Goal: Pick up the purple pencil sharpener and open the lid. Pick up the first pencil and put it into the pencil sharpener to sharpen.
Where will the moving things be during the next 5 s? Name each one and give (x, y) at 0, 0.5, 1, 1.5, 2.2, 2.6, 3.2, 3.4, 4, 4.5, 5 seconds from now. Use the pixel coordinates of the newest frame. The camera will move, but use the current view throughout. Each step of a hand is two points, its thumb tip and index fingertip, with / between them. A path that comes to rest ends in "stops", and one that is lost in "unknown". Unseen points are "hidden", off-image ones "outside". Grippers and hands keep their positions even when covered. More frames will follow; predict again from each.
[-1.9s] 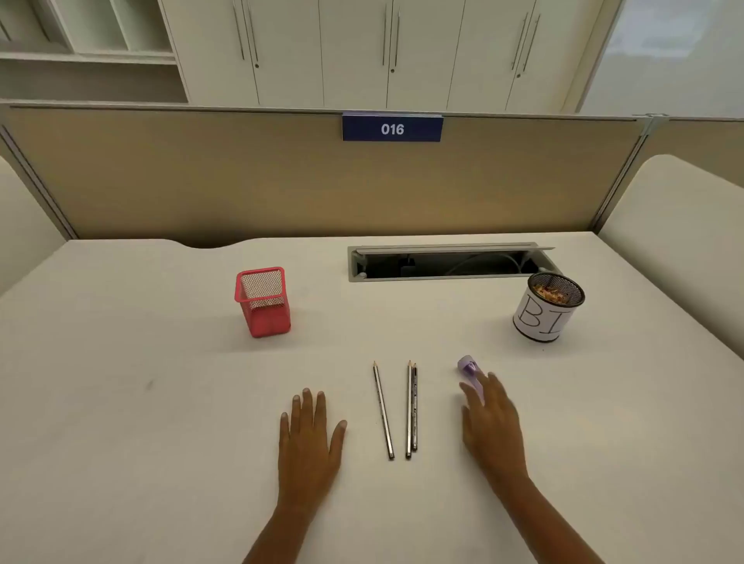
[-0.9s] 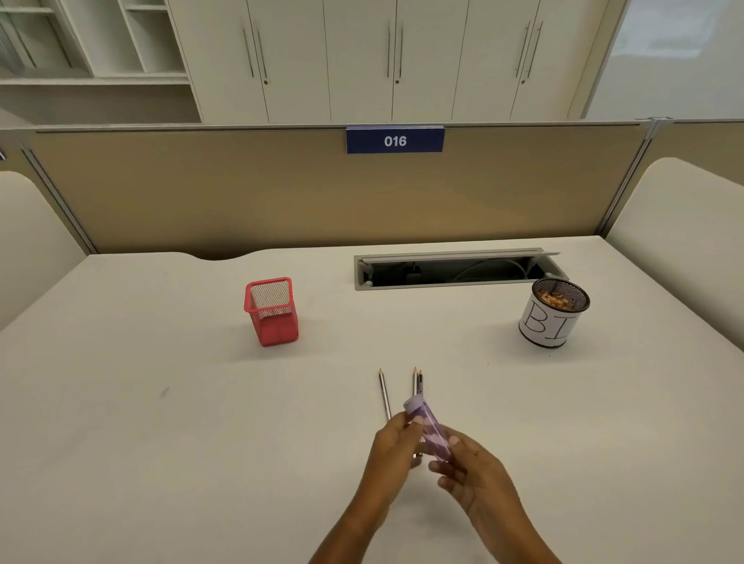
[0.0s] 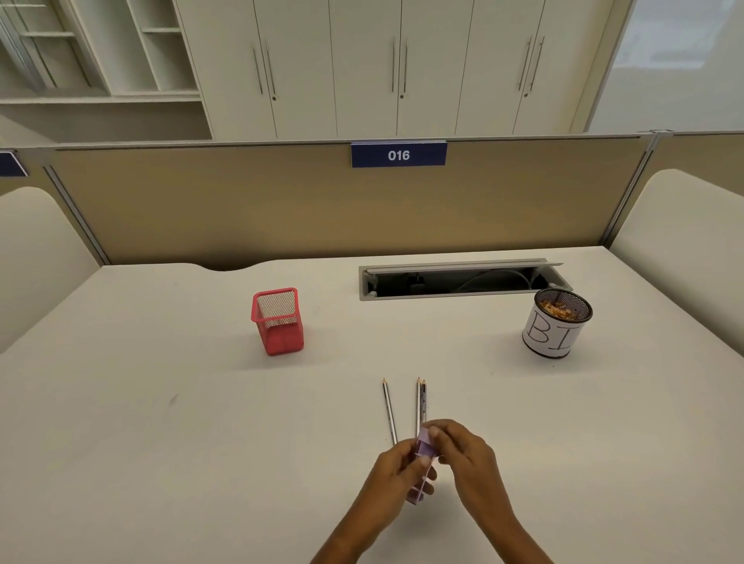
purple pencil sharpener: (422, 458) (410, 447) (378, 447) (363, 446) (372, 456) (370, 443) (364, 421) (369, 417) (374, 408) (366, 401) (369, 401)
silver and black pencil: (424, 406) (424, 406) (439, 436) (427, 519) (427, 528) (420, 563) (413, 528) (414, 548) (438, 530) (416, 469) (428, 465)
left hand: (430, 451)/(441, 448) (411, 458)/(418, 442) (384, 459)/(389, 436) (367, 461)/(376, 436) (376, 460)/(393, 443) (375, 444)/(376, 411) (364, 409)/(373, 407) (368, 405)/(378, 404) (372, 398)/(384, 396) (367, 391)/(378, 392) (369, 393)/(378, 391)
right hand: (434, 428)/(420, 435) (428, 423)/(435, 420) (447, 431)/(445, 423) (437, 469)/(433, 466) (450, 474)/(440, 471) (428, 475)/(428, 490) (429, 455)/(416, 484) (427, 463)/(418, 480) (430, 451)/(420, 468) (422, 428)/(432, 453) (431, 444)/(431, 446)

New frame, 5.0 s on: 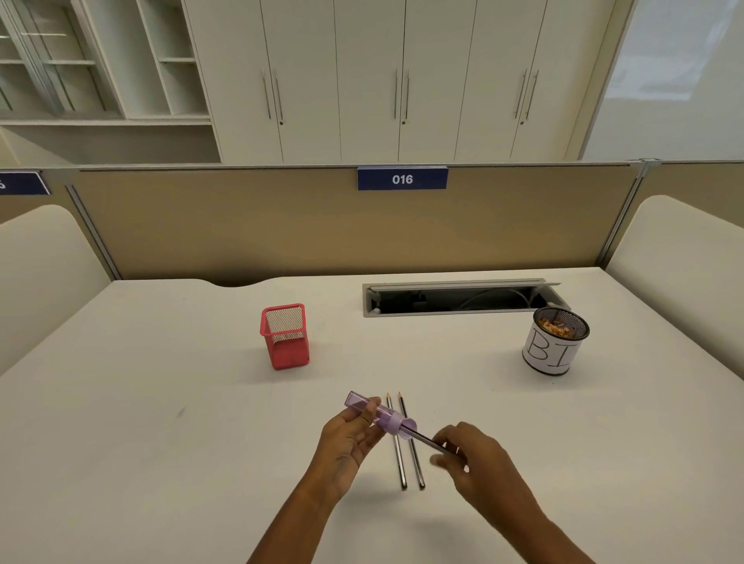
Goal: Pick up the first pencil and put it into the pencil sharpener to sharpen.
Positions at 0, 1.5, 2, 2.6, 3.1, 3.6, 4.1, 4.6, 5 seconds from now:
silver and black pencil: (441, 448) (442, 428) (433, 461) (441, 471) (442, 439) (446, 475) (439, 438) (432, 457) (441, 444)
left hand: (375, 405)/(384, 403) (381, 392)/(390, 395) (376, 396)/(385, 396) (383, 404)/(393, 402) (385, 405)/(394, 406) (386, 415)/(396, 417) (375, 408)/(385, 412) (379, 409)/(385, 412) (382, 401)/(390, 402)
right hand: (436, 456)/(435, 458) (440, 435)/(438, 444) (416, 446)/(419, 456) (430, 458)/(432, 469) (432, 462)/(438, 464) (429, 453)/(419, 471) (436, 448)/(437, 461) (421, 450)/(422, 449) (433, 448)/(433, 462)

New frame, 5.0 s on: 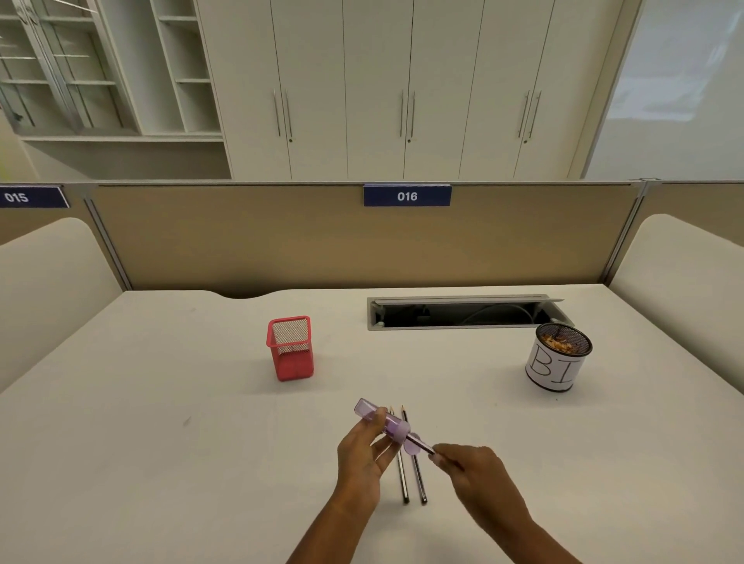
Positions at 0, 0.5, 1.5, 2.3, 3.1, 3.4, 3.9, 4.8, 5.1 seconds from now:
purple pencil sharpener: (384, 421) (379, 415) (382, 418) (375, 407) (388, 424) (395, 418) (397, 424) (388, 435) (392, 429)
silver and black pencil: (443, 458) (442, 462) (446, 450) (436, 454) (446, 475) (455, 459) (455, 467) (452, 465) (454, 458)
left hand: (385, 413)/(393, 415) (383, 406)/(390, 410) (385, 410)/(393, 416) (376, 401)/(384, 403) (387, 416)/(399, 419) (396, 413)/(407, 413) (399, 418)/(409, 419) (396, 433)/(407, 436) (393, 426)/(404, 426)
right hand: (434, 462)/(435, 476) (426, 460)/(432, 460) (440, 470)/(438, 463) (423, 473)/(428, 463) (428, 473)/(439, 474) (448, 469)/(445, 485) (435, 460)/(444, 454) (430, 468)/(437, 450) (456, 455)/(452, 477)

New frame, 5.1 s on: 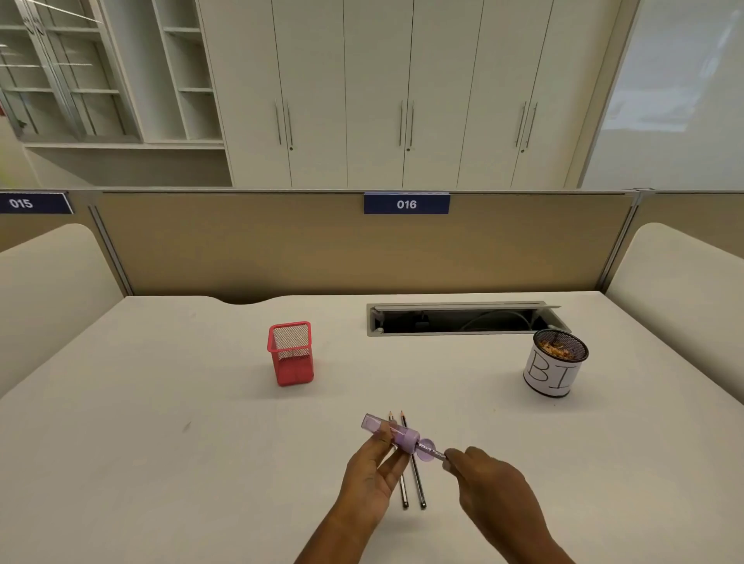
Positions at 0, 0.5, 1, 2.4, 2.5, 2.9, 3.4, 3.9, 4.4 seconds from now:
purple pencil sharpener: (392, 433) (387, 435) (393, 433) (393, 437) (391, 433) (395, 432) (378, 425) (350, 438) (353, 440)
silver and black pencil: (453, 462) (446, 467) (447, 472) (455, 496) (447, 481) (451, 474) (460, 493) (464, 466) (466, 458)
left hand: (393, 430)/(404, 430) (392, 430)/(402, 434) (395, 431)/(404, 431) (389, 432)/(404, 433) (388, 430)/(402, 429) (393, 429)/(406, 426) (375, 421)/(389, 419) (347, 435)/(360, 433) (348, 437)/(364, 435)
right hand: (456, 459)/(452, 481) (428, 467)/(439, 460) (439, 476)/(439, 495) (419, 463)/(421, 478) (419, 468)/(426, 472) (431, 456)/(430, 479) (435, 465)/(434, 478) (449, 460)/(430, 464) (455, 457)/(438, 438)

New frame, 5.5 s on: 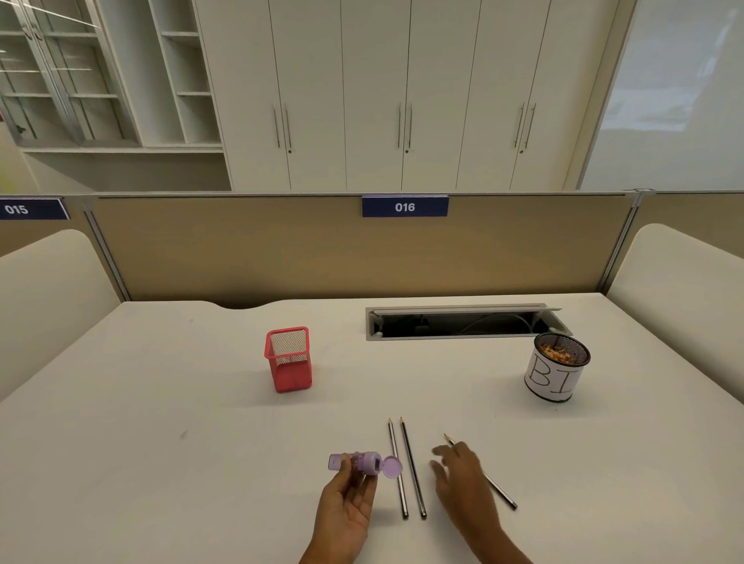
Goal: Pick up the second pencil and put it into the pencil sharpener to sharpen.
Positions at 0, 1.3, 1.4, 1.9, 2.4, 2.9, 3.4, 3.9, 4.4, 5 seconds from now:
purple pencil sharpener: (356, 463) (367, 459) (367, 455) (375, 426) (389, 412) (378, 418) (381, 425) (378, 419) stops
silver and black pencil: (413, 467) (439, 482) (441, 481) (436, 476) (452, 482) (443, 455) (447, 465) (450, 485) (453, 452) (449, 453)
left hand: (352, 458)/(366, 459) (366, 454)/(379, 458) (367, 451)/(380, 455) (378, 424)/(385, 422) (387, 409)/(398, 407) (380, 416)/(389, 415) (385, 422)/(392, 421) (380, 417)/(390, 416) stops
right hand: (428, 498)/(429, 471) (454, 467)/(444, 473) (452, 463)/(446, 476) (429, 476)/(442, 485) (441, 468)/(440, 486) (436, 472)/(439, 480) (429, 462)/(440, 451) (447, 469)/(444, 483) (453, 436)/(451, 463) (449, 461)/(448, 475)

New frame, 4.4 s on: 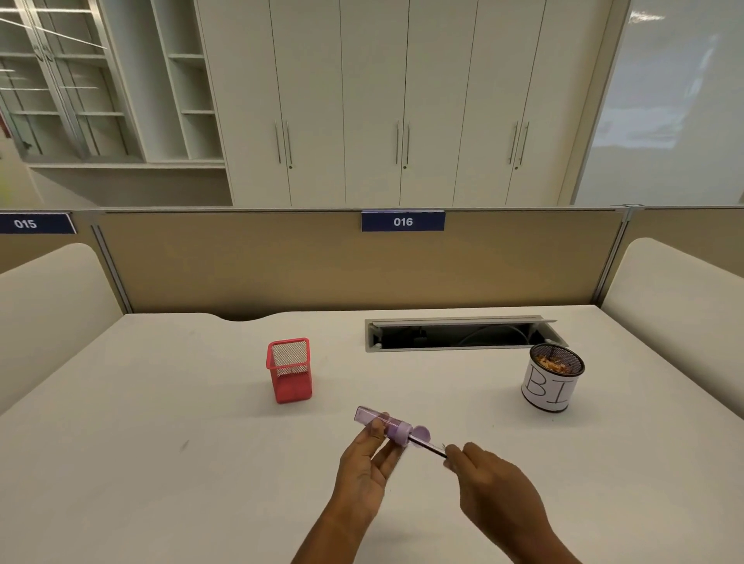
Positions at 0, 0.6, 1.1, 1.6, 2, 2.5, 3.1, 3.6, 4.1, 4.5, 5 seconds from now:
silver and black pencil: (450, 457) (446, 459) (449, 480) (450, 495) (449, 461) (445, 464) (445, 480) (449, 482) (450, 456) (453, 486) (459, 493)
left hand: (385, 423)/(394, 419) (382, 426)/(392, 422) (381, 417)/(393, 416) (381, 424)/(393, 422) (382, 425)/(391, 422) (384, 416)/(393, 412) (381, 422)/(392, 421) (387, 417)/(399, 414) (386, 416)/(395, 412) (391, 423)/(401, 424) (395, 431)/(405, 430)
right hand: (450, 443)/(448, 471) (447, 468)/(445, 482) (432, 452)/(434, 471) (440, 485)/(440, 499) (446, 457)/(442, 486) (433, 468)/(443, 466) (429, 456)/(431, 473) (445, 476)/(446, 488) (448, 436)/(443, 481) (436, 463)/(440, 487) (443, 472)/(455, 503)

